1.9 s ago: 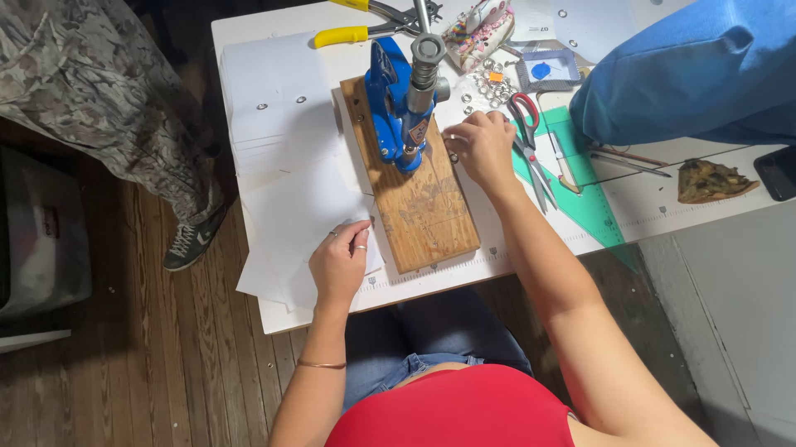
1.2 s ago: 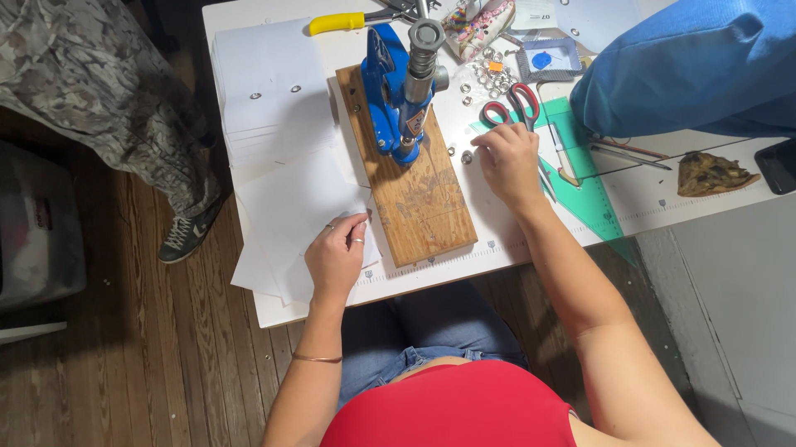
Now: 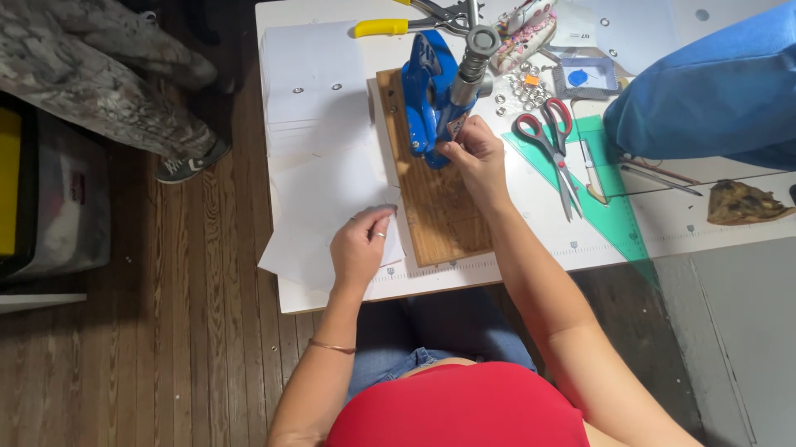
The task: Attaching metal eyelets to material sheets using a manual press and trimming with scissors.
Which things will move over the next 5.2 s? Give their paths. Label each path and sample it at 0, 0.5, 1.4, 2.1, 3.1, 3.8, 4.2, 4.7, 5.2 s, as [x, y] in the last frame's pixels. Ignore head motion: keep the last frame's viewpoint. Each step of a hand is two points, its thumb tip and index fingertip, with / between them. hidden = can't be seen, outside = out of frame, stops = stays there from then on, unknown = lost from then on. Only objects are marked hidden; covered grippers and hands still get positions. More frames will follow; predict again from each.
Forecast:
white sheet with two punched holes: [330, 209] [336, 214] [377, 173] [413, 141] [412, 139] [416, 143] stops
red-handled scissors: [556, 154] [556, 154] [556, 154] [556, 154] [556, 154] [556, 154] [556, 154] [556, 154] [588, 125]
green set square: [597, 186] [597, 186] [597, 186] [597, 186] [597, 186] [597, 186] [599, 165] [602, 175] [599, 143]
small clear plastic box: [585, 77] [585, 77] [585, 77] [585, 77] [585, 77] [585, 77] [585, 77] [585, 77] [601, 68]
left hand: [387, 218]/[391, 211] [310, 199]/[270, 168] [330, 158]/[323, 152] [388, 150]/[390, 127] [413, 175]/[403, 142] [406, 180]/[397, 150] [408, 180]/[400, 152] [399, 179]/[392, 153] [399, 179]/[394, 152]
right hand: [439, 139]/[450, 145] [467, 187]/[474, 158] [434, 190]/[432, 178] [464, 127]/[475, 137] [545, 199]/[532, 187] [561, 208]/[571, 192] [581, 202]/[609, 184] [589, 270]/[611, 227] [614, 217]/[611, 192]

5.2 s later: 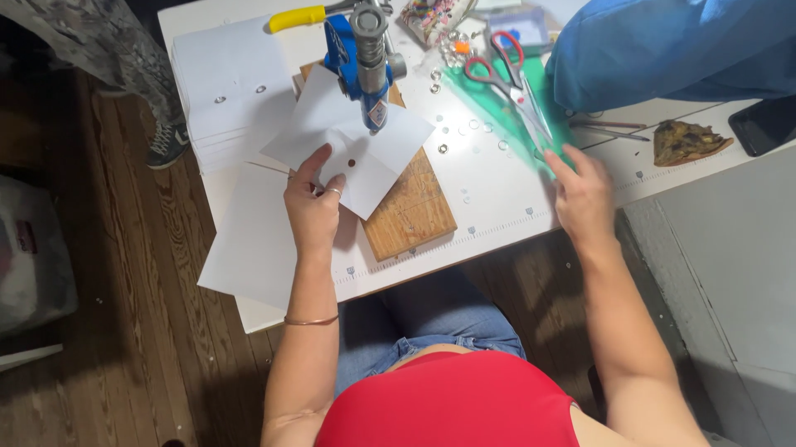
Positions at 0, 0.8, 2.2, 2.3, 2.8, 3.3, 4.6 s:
red-handled scissors: [512, 91] [481, 93] stops
green set square: [522, 109] [500, 112] stops
small clear plastic box: [517, 30] [492, 27] stops
orange pencil: [609, 123] [582, 200] [566, 139] stops
left hand: [333, 179]/[322, 152] [333, 178]/[324, 153] [336, 181]/[325, 153] [336, 182]/[326, 154] [335, 182]/[327, 155] [326, 181]/[324, 148] [358, 146]/[358, 127]
right hand: [556, 179]/[548, 155] [492, 206]/[486, 185] [461, 202]/[453, 172] [466, 212]/[457, 183] [479, 186]/[463, 166] [492, 247]/[491, 244] [368, 138]/[372, 130]

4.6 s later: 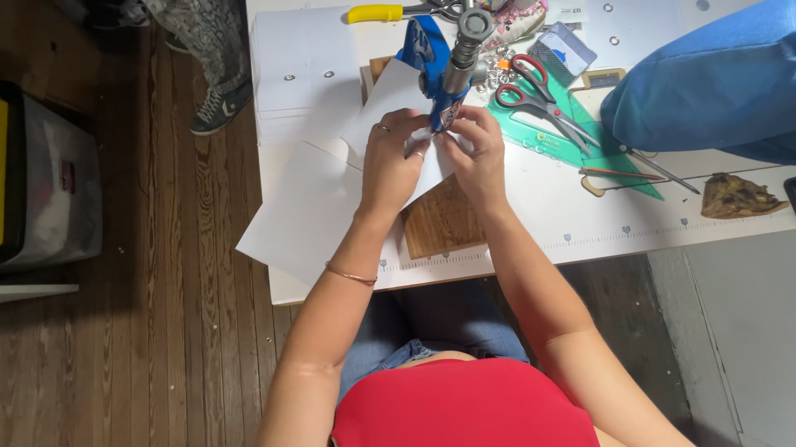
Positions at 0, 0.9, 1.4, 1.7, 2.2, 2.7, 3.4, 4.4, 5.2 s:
white sheet with two punched holes: [404, 130] [416, 134] [420, 136] [425, 138] [416, 136] stops
blue eyelet press with lever: [443, 67] [443, 67] [443, 67] [444, 70] [440, 65] [451, 39] [480, 28] [479, 25] [506, 14]
left hand: [426, 141]/[430, 123] [432, 140]/[437, 127] [436, 140]/[437, 122] [434, 142]/[438, 129] [432, 138]/[435, 124] [435, 129]/[431, 114] [439, 131]/[437, 118] [446, 136]/[437, 120] [436, 137]/[432, 128]
right hand: [436, 135]/[442, 128] [489, 128]/[493, 105] outside outside outside outside outside outside/[631, 74] [766, 257]/[646, 237]

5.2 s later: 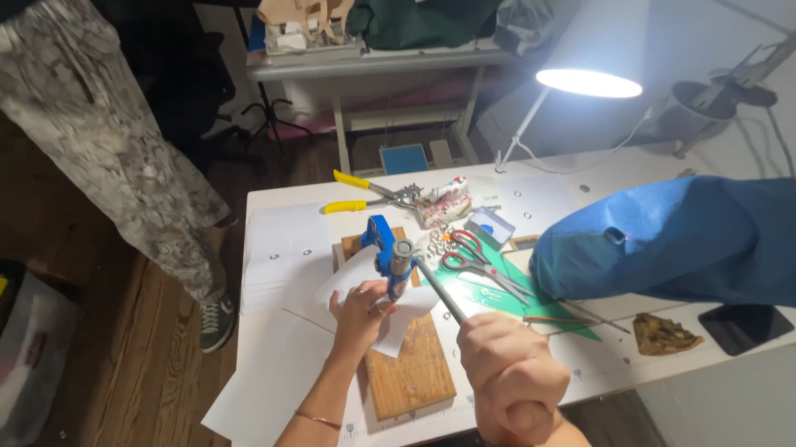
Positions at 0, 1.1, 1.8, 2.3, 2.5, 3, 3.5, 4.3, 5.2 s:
white sheet with two punched holes: [376, 298] [376, 298] [371, 310] [382, 335] [368, 333] [335, 326] [340, 334] [331, 326] [367, 352]
metal eyelet: hidden [393, 297] [392, 310] [396, 350] [384, 354] [357, 334] [359, 338] [355, 323] [394, 348]
metal eyelet: [446, 315] [446, 315] [446, 315] [446, 315] [446, 315] [490, 347] [502, 412] [392, 305] [394, 302]
left hand: [393, 302]/[389, 294] [392, 310]/[390, 293] [352, 347]/[336, 319] [349, 358]/[330, 341] [335, 366]/[336, 343] [320, 354]/[321, 328] [330, 361]/[319, 335] [326, 353]/[312, 320] [353, 366]/[342, 327]
right hand: [516, 413]/[489, 398] [411, 291]/[417, 269] [408, 317]/[425, 289] [419, 370]/[424, 330] [486, 345]/[468, 328] [511, 365]/[490, 350] [510, 403]/[505, 403] [397, 309]/[399, 301] [415, 343]/[422, 328]

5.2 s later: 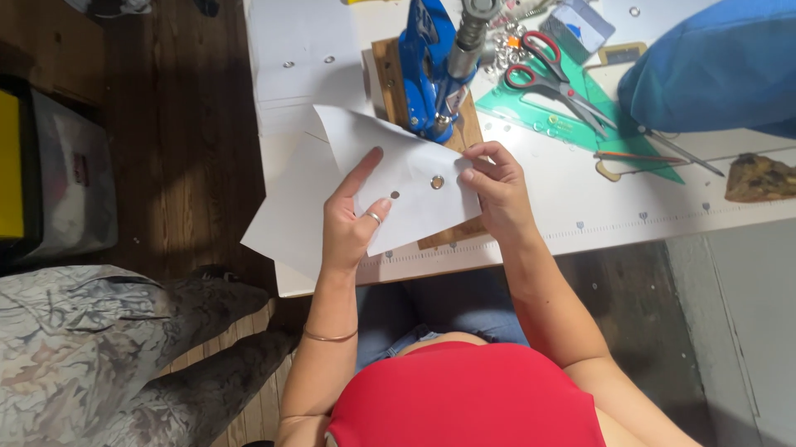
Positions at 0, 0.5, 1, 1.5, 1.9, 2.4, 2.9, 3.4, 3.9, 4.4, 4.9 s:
white sheet with two punched holes: [404, 184] [425, 188] [428, 197] [440, 195] [453, 198] [455, 204] [452, 211] [428, 211] [424, 217] [440, 224] [427, 217]
metal eyelet: [437, 181] [441, 192] [446, 204] [445, 213] [437, 213] [439, 209] [428, 211] [408, 212] [401, 219] [420, 218] [398, 207]
left hand: [389, 199]/[374, 154] [349, 212]/[357, 165] [389, 155]/[385, 158] [359, 143]/[365, 158] [429, 235]/[367, 194] [390, 224]/[356, 189] [427, 219]/[423, 198] [403, 224]/[402, 190] [394, 235]/[396, 187] [371, 218]/[357, 178] [403, 184]/[395, 194]
right hand: [461, 176]/[471, 159] [477, 171]/[467, 170] [473, 205]/[464, 204] [489, 182]/[457, 173] [506, 190]/[474, 174] [513, 196]/[479, 180] [506, 201]/[472, 183] [488, 205]/[522, 157] [463, 217]/[504, 149] [481, 201]/[470, 211] [459, 164]/[455, 184]

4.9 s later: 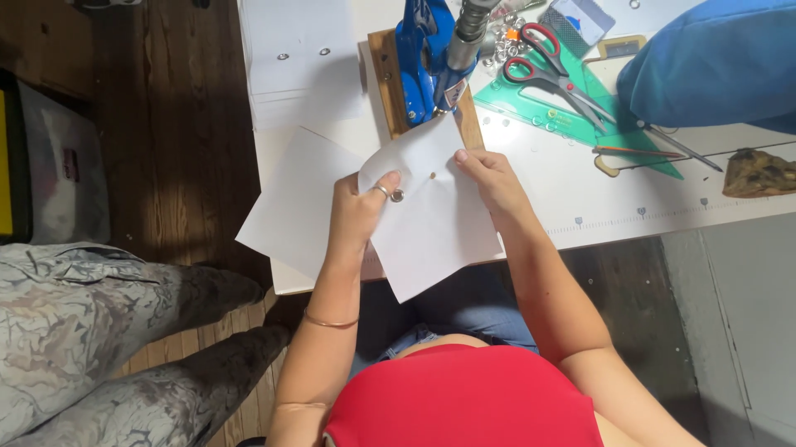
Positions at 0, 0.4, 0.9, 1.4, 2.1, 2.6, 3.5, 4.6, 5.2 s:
white sheet with two punched holes: [427, 205] [421, 147] [428, 140] [439, 151] [441, 161] [441, 155] [435, 166] [439, 165] [444, 163]
blue eyelet press with lever: [439, 57] [439, 57] [439, 57] [439, 57] [439, 57] [439, 57] [439, 57] [439, 57] [444, 31]
metal eyelet: [397, 195] [395, 128] hidden hidden hidden hidden hidden hidden hidden
left hand: [402, 172]/[394, 181] [397, 112]/[388, 109] [437, 120]/[429, 96] [443, 119]/[430, 117] [437, 117]/[432, 97] [439, 119]/[432, 105] [433, 125]/[427, 110] [432, 121]/[433, 107] [433, 121]/[434, 110]
right hand: [459, 151]/[455, 171] [463, 100]/[461, 116] [460, 96]/[475, 125] [553, 93]/[548, 84] [544, 211]/[541, 188] [535, 208]/[530, 209] [444, 106]/[440, 104] [484, 88]/[491, 71] outside

